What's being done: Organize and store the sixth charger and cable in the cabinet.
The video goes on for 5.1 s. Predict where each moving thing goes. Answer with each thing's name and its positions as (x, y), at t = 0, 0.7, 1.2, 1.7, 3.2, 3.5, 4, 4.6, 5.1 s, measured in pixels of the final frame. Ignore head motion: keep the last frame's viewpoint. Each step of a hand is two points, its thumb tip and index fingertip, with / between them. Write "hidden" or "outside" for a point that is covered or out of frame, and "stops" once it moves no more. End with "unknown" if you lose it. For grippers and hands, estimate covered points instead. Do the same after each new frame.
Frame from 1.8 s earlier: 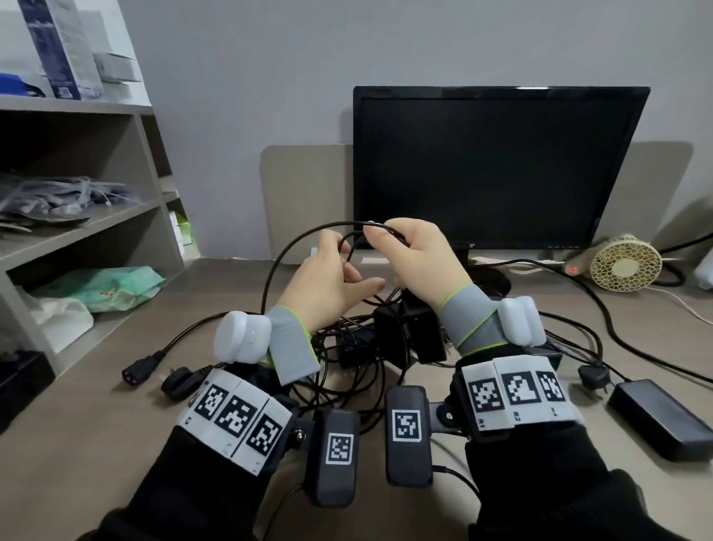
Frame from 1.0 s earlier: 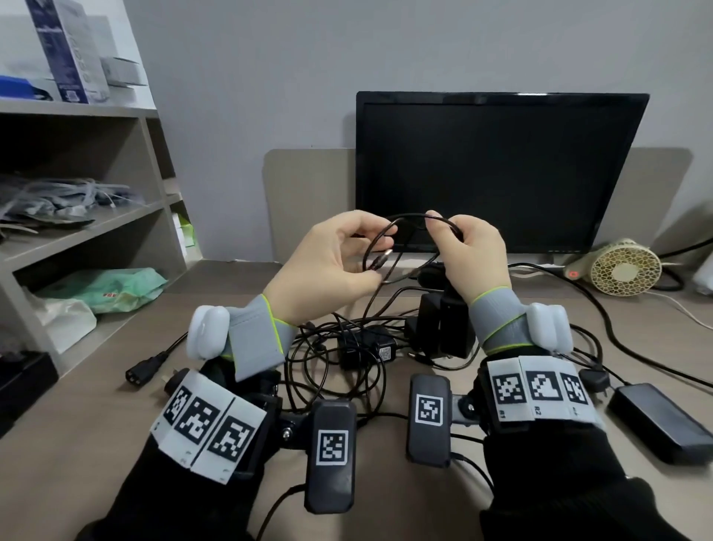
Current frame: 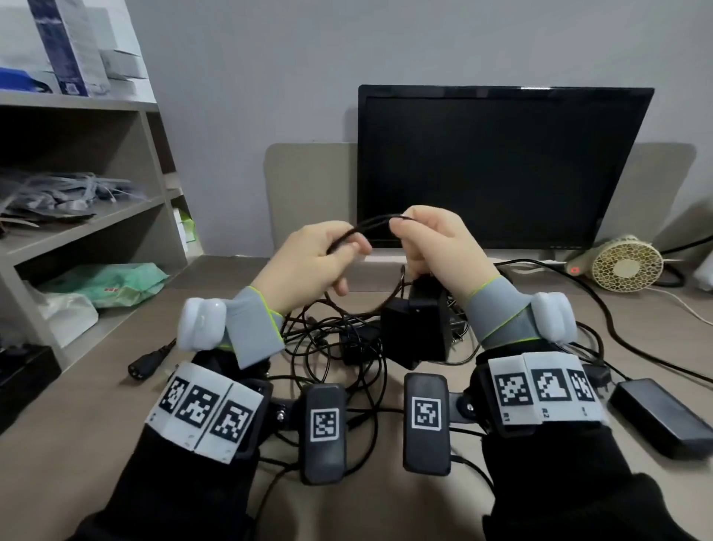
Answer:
black chargers with cables: (416, 321) (414, 340) (402, 321) (425, 289) (401, 337) (412, 319) (426, 318) (349, 325) (91, 402)
left hand: (355, 243)/(366, 253) (349, 195)/(346, 237) (391, 240)/(359, 203) (336, 264)/(347, 276) (361, 236)/(354, 272) (372, 256)/(351, 288) (301, 212)/(279, 244) (219, 165)/(209, 151) (28, 238)/(94, 292)
right hand: (391, 222)/(409, 245) (336, 279)/(343, 277) (373, 222)/(371, 239) (451, 188)/(453, 199) (332, 226)/(365, 266) (395, 205)/(384, 234) (427, 200)/(427, 225) (293, 193)/(284, 234) (18, 242)/(6, 288)

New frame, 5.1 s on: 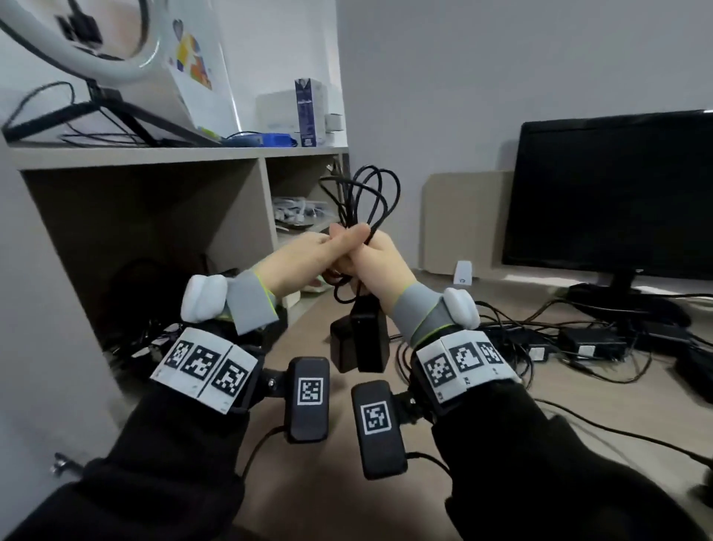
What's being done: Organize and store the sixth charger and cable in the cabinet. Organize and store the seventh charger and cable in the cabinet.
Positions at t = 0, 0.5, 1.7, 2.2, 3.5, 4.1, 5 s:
black chargers with cables: (362, 329) (284, 354) (242, 359) (237, 345) (227, 360) hidden hidden
left hand: (367, 227)/(361, 266) (286, 255)/(285, 270) (232, 282)/(218, 297) (210, 304)/(200, 310) (221, 322)/(229, 329) (294, 268)/(299, 269) (557, 335)/(554, 345)
right hand: (333, 233)/(333, 256) (233, 308)/(252, 270) (224, 376)/(242, 317) (220, 389)/(246, 335) (247, 389)/(239, 375) (309, 366)/(304, 353) (579, 320)/(587, 322)

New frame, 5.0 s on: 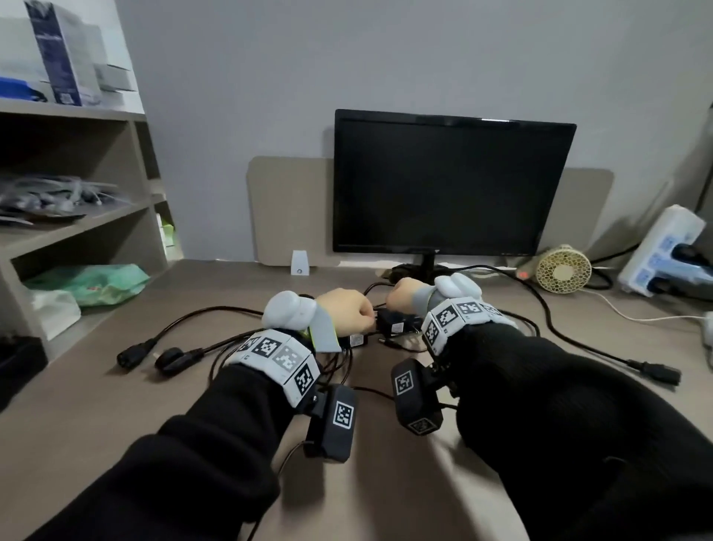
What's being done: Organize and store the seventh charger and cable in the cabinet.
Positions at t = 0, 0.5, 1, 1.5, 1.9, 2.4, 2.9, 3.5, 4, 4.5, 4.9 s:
black chargers with cables: (379, 328) (367, 325) (350, 283) (324, 307) (369, 337) (380, 334) (405, 308) (414, 297) (405, 312) (386, 334) (387, 336)
left hand: (370, 320)/(370, 328) (353, 333)/(341, 326) (351, 296)/(324, 302) (323, 266)/(324, 262) (339, 293)/(341, 290) (356, 281)/(347, 279) (315, 266)/(325, 268) (273, 275)/(271, 281) (334, 266)/(335, 282) (348, 266)/(347, 259) (340, 257)/(333, 256)
right hand: (390, 302)/(394, 303) (387, 321)/(393, 315) (356, 243)/(355, 253) (322, 271)/(318, 267) (331, 277)/(330, 277) (350, 271)/(346, 274) (391, 235)/(391, 237) (426, 225)/(420, 223) (391, 239)/(391, 241) (330, 234)/(346, 262) (344, 259)/(342, 275)

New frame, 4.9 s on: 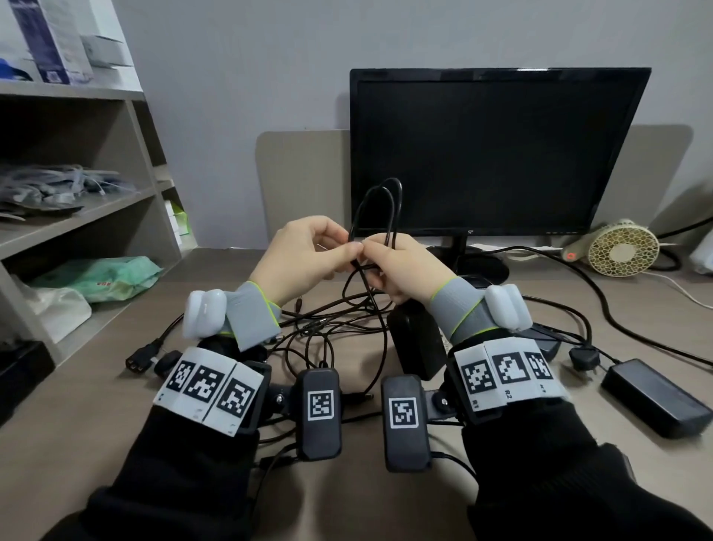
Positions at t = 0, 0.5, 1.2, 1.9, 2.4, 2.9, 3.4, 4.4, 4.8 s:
black chargers with cables: (416, 335) (425, 333) (436, 306) (449, 315) (430, 332) (434, 328) (477, 312) (436, 297) (444, 290)
left hand: (359, 247)/(350, 245) (283, 207)/(291, 206) (261, 271)/(274, 255) (333, 229)/(330, 217) (347, 258)/(353, 255) (362, 204)/(365, 212) (294, 238)/(298, 238) (380, 262)/(375, 268) (396, 297)/(412, 300)
right hand: (363, 249)/(362, 269) (376, 246)/(371, 260) (421, 212)/(406, 212) (414, 225)/(396, 231) (376, 245)/(361, 253) (389, 242)/(378, 252) (486, 232)/(474, 231) (408, 195)/(402, 186) (435, 174)/(427, 169)

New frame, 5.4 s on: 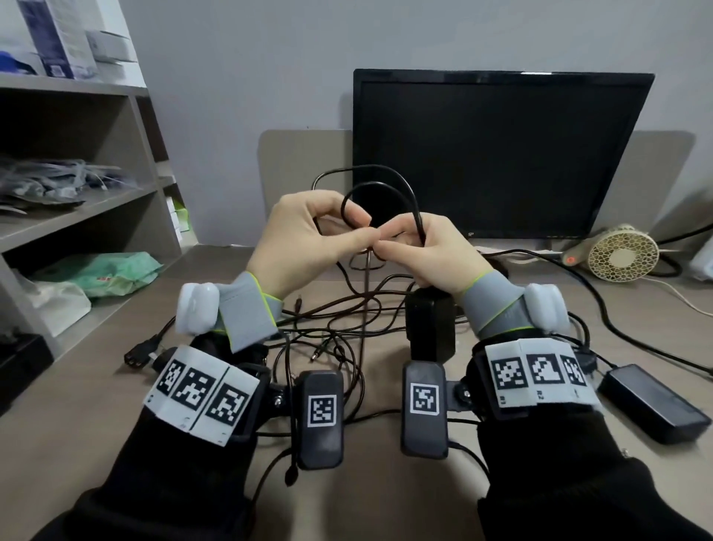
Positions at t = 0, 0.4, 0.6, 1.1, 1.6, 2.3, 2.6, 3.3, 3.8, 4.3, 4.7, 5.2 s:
black chargers with cables: (430, 320) (441, 305) (468, 304) (417, 325) (439, 314) (422, 318) (433, 322) (414, 340) (454, 313) (407, 328) (453, 305) (422, 334)
left hand: (381, 237)/(369, 225) (355, 250)/(349, 213) (324, 242)/(315, 220) (370, 233)/(356, 270) (291, 191)/(290, 221) (353, 213)/(333, 248) (325, 253)/(328, 264) (384, 253)/(386, 232) (324, 244)/(327, 272) (381, 249)/(380, 256) (340, 239)/(321, 271) (343, 222)/(311, 252)
right hand: (372, 243)/(374, 244) (411, 218)/(410, 220) (461, 211)/(459, 221) (364, 244)/(370, 248) (432, 230)/(433, 235) (409, 237)/(414, 242) (406, 237)/(405, 240) (362, 248)/(384, 259) (435, 190)/(460, 211) (359, 215)/(346, 241) (492, 178)/(485, 202) (345, 229)/(382, 240)

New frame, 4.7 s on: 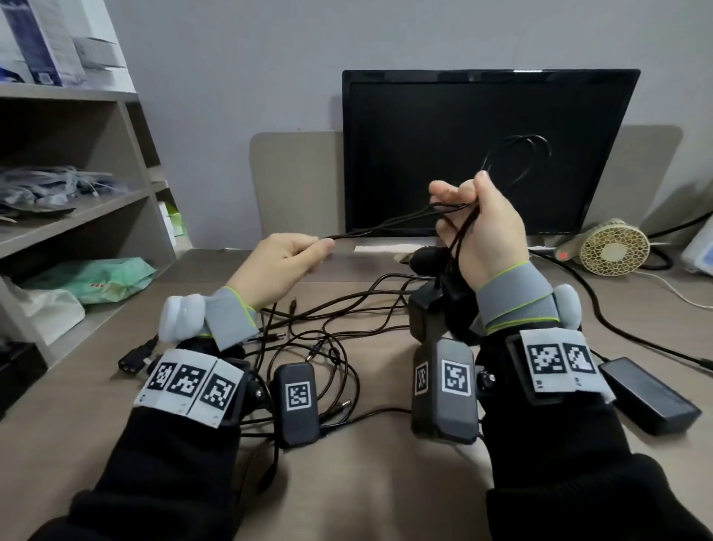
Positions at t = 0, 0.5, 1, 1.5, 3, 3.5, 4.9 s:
black chargers with cables: (443, 303) (413, 333) (409, 323) (418, 320) (392, 323) (404, 314) outside
left hand: (330, 240)/(312, 272) (332, 223)/(301, 253) (318, 237)/(280, 265) (287, 178)/(283, 212) (286, 210)/(284, 238) (379, 269)/(375, 270) outside
right hand: (478, 176)/(471, 200) (334, 231)/(371, 240) (376, 217)/(371, 228) (365, 209)/(369, 235) (385, 185)/(386, 217) (418, 189)/(415, 207) outside

